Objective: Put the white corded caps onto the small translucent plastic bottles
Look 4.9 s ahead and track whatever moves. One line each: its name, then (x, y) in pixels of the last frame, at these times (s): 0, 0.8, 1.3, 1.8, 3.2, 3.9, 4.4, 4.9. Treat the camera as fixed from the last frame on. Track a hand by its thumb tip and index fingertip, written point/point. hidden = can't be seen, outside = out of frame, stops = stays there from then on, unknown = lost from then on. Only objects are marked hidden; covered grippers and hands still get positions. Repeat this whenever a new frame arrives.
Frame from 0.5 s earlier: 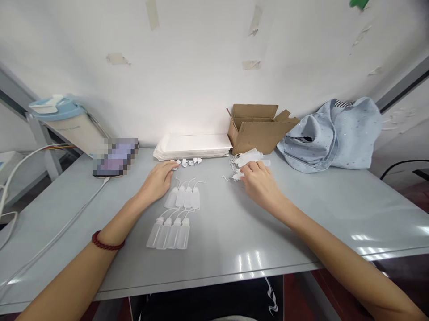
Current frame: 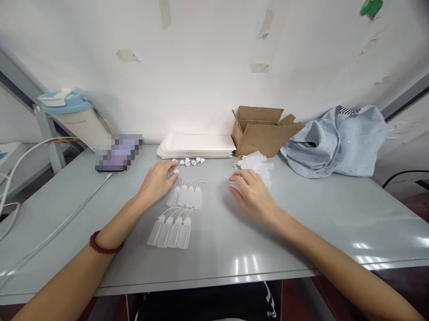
small translucent plastic bottle with cord: (234, 185) (202, 189) (217, 184) (218, 193) (223, 201) (224, 201) (222, 197) (220, 199)
small white cap: (176, 170) (186, 174) (196, 183) (208, 191) (212, 198) stops
left hand: (178, 173)/(180, 167) (188, 177)/(187, 173) (202, 185)/(201, 180) (210, 193)/(211, 188) (213, 195)/(214, 198) (215, 200)/(213, 206) (212, 196)/(209, 209) (213, 202)/(212, 208)
right hand: (233, 186)/(230, 182) (198, 195)/(207, 201) (218, 191)/(221, 191) (223, 191)/(222, 202) (222, 187)/(220, 204) (223, 187)/(224, 205) (217, 202)/(219, 197) (221, 194)/(220, 205)

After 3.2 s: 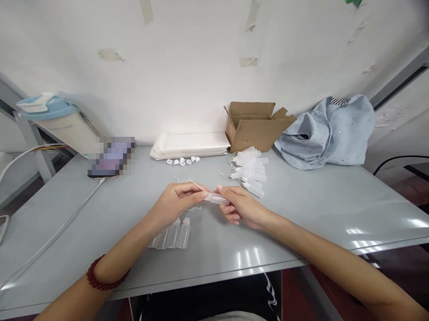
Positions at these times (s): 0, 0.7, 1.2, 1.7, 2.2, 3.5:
left hand: (208, 194)/(210, 196) (210, 198)/(209, 205) (207, 194)/(205, 207) (209, 200)/(208, 206) (210, 204)/(209, 208) (213, 195)/(212, 198)
right hand: (216, 185)/(216, 201) (218, 184)/(220, 203) (212, 200)/(215, 195) (216, 192)/(216, 202) (216, 191)/(228, 207) (213, 198)/(216, 201)

